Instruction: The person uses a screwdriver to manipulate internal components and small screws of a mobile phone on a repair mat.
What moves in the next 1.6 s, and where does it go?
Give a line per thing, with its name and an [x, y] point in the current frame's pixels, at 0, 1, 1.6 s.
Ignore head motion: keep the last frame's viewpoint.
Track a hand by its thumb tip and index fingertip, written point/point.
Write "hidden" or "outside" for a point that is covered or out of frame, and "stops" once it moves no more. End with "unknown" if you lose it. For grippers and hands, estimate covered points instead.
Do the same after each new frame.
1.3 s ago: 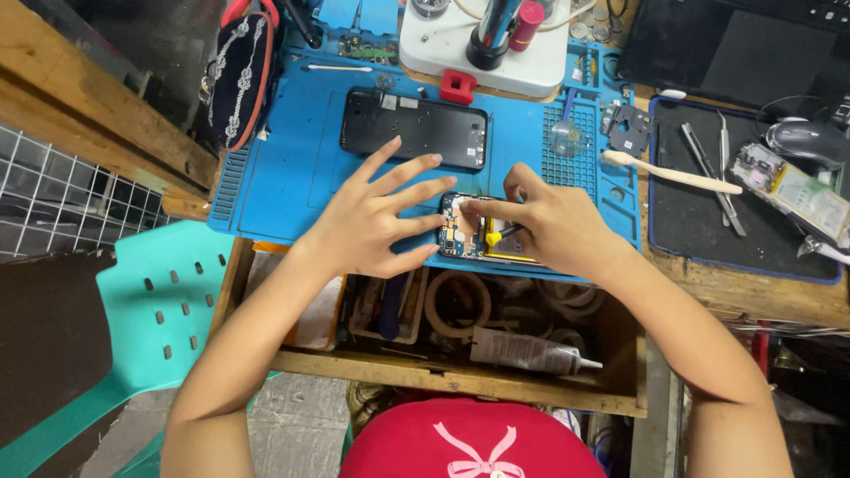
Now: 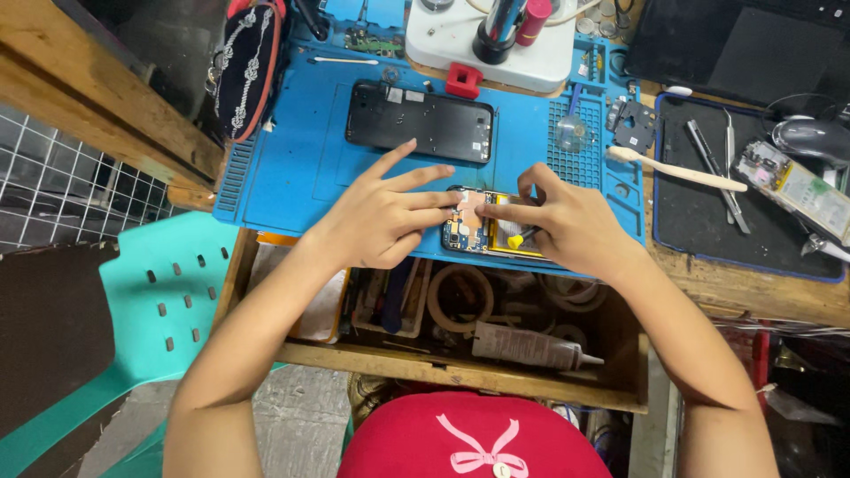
small screwdriver with yellow cap: [523, 236] [512, 262] [495, 269]
left hand: [414, 234]/[450, 214] [425, 233]/[466, 215] [424, 231]/[466, 210]
right hand: [544, 227]/[483, 209] [529, 250]/[469, 225] [511, 246]/[457, 230]

